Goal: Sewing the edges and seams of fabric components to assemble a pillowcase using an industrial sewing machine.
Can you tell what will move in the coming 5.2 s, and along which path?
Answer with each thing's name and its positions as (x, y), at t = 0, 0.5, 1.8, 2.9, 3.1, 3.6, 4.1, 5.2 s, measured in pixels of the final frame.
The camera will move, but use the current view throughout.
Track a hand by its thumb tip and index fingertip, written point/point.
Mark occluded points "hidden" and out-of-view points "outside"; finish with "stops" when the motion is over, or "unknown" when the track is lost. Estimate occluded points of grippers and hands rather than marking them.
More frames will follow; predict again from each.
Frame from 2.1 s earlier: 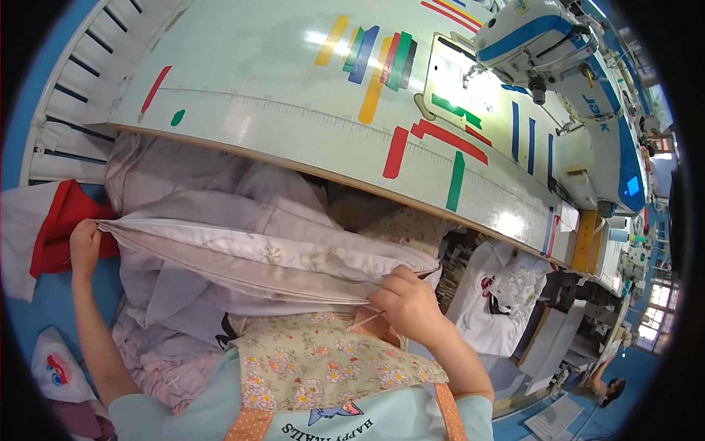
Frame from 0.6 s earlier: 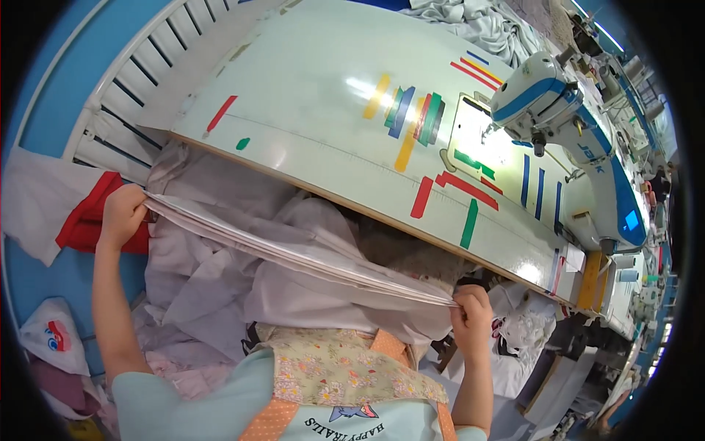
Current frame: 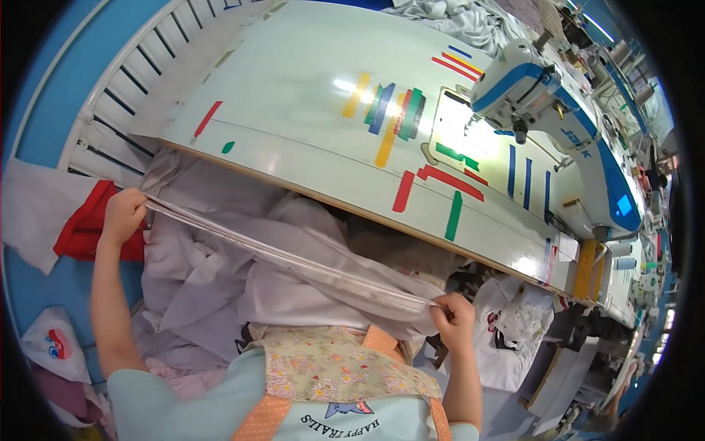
white fabric pillowcase: (292, 267) (304, 236) (355, 242) (354, 199) (370, 200) (401, 216) (402, 218) (422, 224)
thin marking pen: hidden hidden (515, 246) (487, 201) (483, 177) (487, 176) (476, 196) (596, 260)
left hand: (142, 205)/(139, 205) (200, 143)/(199, 145) (175, 151)/(169, 154) (210, 84)/(207, 88) (375, 125)/(378, 107) (457, 168)/(455, 163) (456, 166)/(454, 163) (436, 165)/(437, 160)
right hand: (438, 308)/(438, 302) (512, 271)/(513, 270) (502, 257)/(505, 255) (477, 204)/(479, 201) (473, 180)/(474, 174) (479, 188)/(482, 174) (473, 218)/(472, 190) (590, 279)/(589, 279)

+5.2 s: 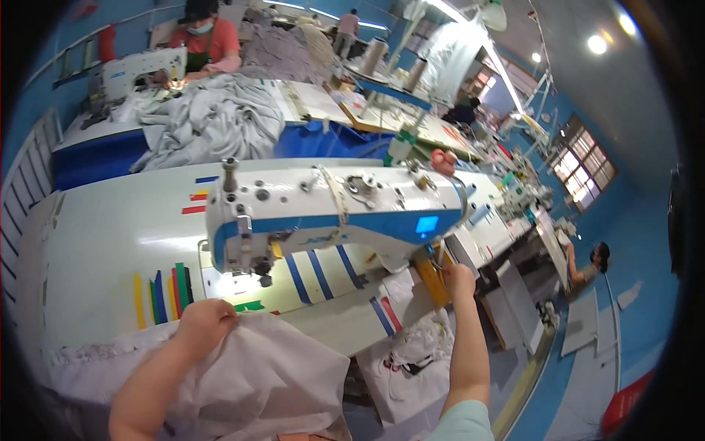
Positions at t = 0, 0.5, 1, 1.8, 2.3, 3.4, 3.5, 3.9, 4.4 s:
white fabric pillowcase: (253, 375) (230, 386) (225, 375) (220, 364) stops
thin marking pen: (441, 256) (452, 279) stops
left hand: (231, 321)/(229, 316) (238, 329)/(232, 324) (233, 308)/(225, 304) (225, 315)/(217, 306) (221, 316)/(212, 312) (219, 317)/(217, 315) (219, 317)/(216, 315) (225, 318)/(214, 316) (227, 311)/(216, 309)
right hand: (447, 273)/(447, 272) (270, 343)/(261, 306) (333, 308)/(327, 289) (264, 316)/(260, 310) (271, 331)/(263, 327) (266, 316)/(267, 313) (264, 314)/(266, 311) (267, 314)/(275, 311) (267, 311)/(268, 309)

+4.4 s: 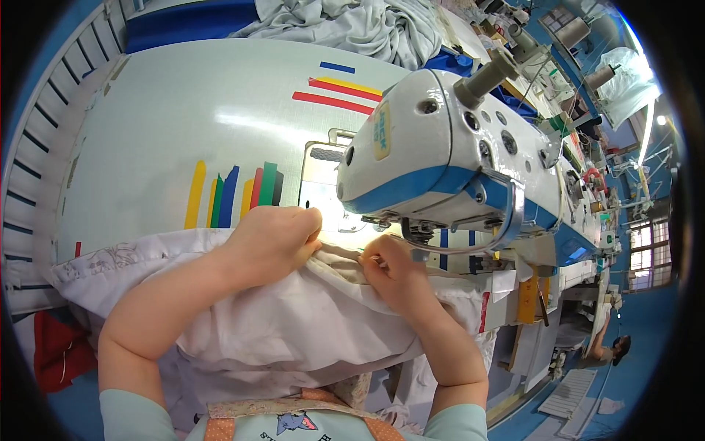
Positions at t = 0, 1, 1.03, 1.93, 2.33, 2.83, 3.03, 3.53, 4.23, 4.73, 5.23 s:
white fabric pillowcase: (281, 318) (289, 311) (290, 310) (296, 306) (299, 306) (299, 308) (300, 308) (288, 326) (301, 389) (298, 394) (296, 392)
left hand: (316, 247)/(304, 241) (325, 233)/(308, 230) (326, 231)/(309, 227) (310, 243)/(328, 232) (309, 235)/(329, 226) (317, 241)/(336, 229) (317, 241)/(338, 229) (301, 273)/(321, 260) (282, 408)/(284, 407) (280, 410)/(270, 407) (283, 399)/(270, 398)
right hand: (365, 261)/(369, 260) (367, 251)/(356, 242) (369, 249)/(358, 240) (387, 244)/(389, 228) (390, 240)/(395, 224) (388, 243)/(386, 235) (390, 246)/(384, 238) (363, 290)/(355, 270) (349, 407)/(344, 407) (345, 407)/(353, 406) (346, 399)/(357, 404)

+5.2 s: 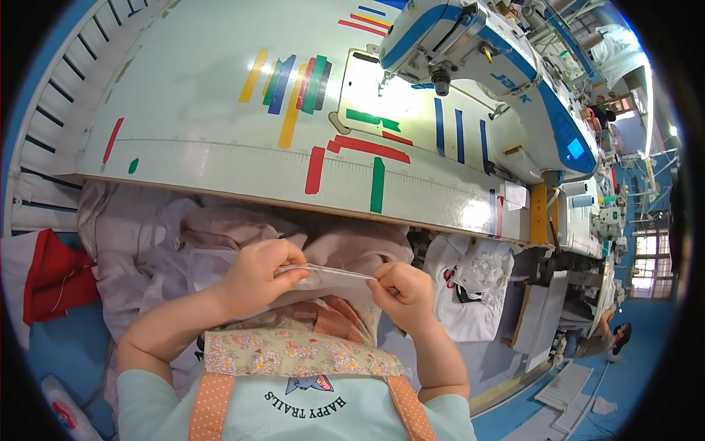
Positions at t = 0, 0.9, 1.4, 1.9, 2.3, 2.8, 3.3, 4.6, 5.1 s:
white fabric pillowcase: (319, 267) (328, 278) (329, 205) (343, 180) (346, 177) (339, 189) (339, 184) (338, 194) (340, 180)
left hand: (303, 275)/(290, 272) (302, 286)/(288, 284) (348, 128)/(352, 129) (350, 103)/(358, 107) (347, 100)/(352, 104) (354, 102)/(359, 106) (352, 102)/(366, 107) (350, 106)/(366, 111) (356, 93)/(364, 98)
right hand: (370, 284)/(383, 288) (389, 297)/(384, 289) (410, 152)/(391, 140) (412, 138)/(413, 139) (406, 131)/(410, 117) (401, 151)/(405, 153) (401, 157)/(403, 155) (397, 160)/(401, 160) (412, 133)/(411, 130)

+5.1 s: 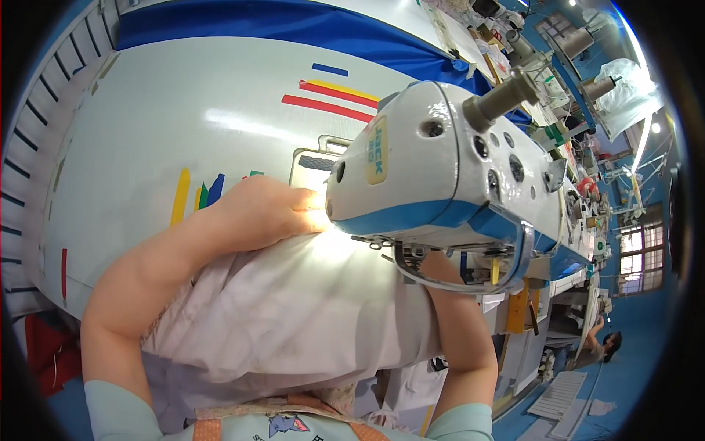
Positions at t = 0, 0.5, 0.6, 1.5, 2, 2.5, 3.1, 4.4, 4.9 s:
white fabric pillowcase: (297, 311) (295, 309) (291, 311) (225, 400) outside hidden (210, 365) (208, 223) (201, 283)
left hand: (304, 227)/(315, 229) (305, 221)/(312, 224) (304, 219)/(312, 220) outside/(160, 436) unknown
right hand: (380, 225)/(380, 219) (385, 223)/(385, 213) (388, 227)/(387, 216) (187, 439)/(154, 425) (204, 324)/(238, 300) outside/(72, 374) (134, 330)/(136, 295) (331, 382)/(326, 370) (315, 394)/(331, 358)

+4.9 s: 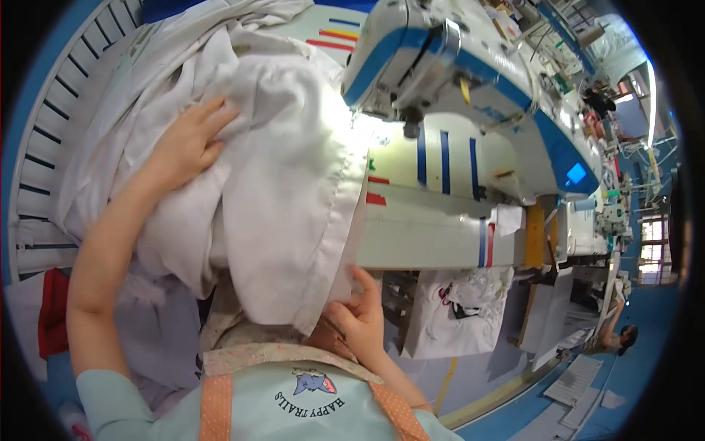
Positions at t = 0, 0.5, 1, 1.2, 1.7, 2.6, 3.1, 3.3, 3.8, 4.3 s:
white fabric pillowcase: (231, 176) (216, 197) (211, 208) (210, 209) (209, 204) (210, 154) (229, 146) (243, 144) (232, 160) (219, 196)
left hand: (208, 121)/(225, 97) (290, 327)/(297, 313) (303, 342)/(308, 339) (311, 344)/(317, 337) (318, 371)/(328, 369) (260, 237)/(271, 233) (328, 87)/(335, 72) (339, 83)/(342, 79) (259, 179)/(277, 157) (298, 331)/(304, 324)
right hand: (331, 307)/(348, 270) (327, 317)/(326, 304) (332, 333)/(350, 300) (335, 335)/(337, 307) (334, 335)/(323, 330) (331, 316)/(321, 309) (330, 318)/(319, 314) (334, 327)/(323, 322) (326, 340)/(322, 333) (332, 343)/(326, 340)

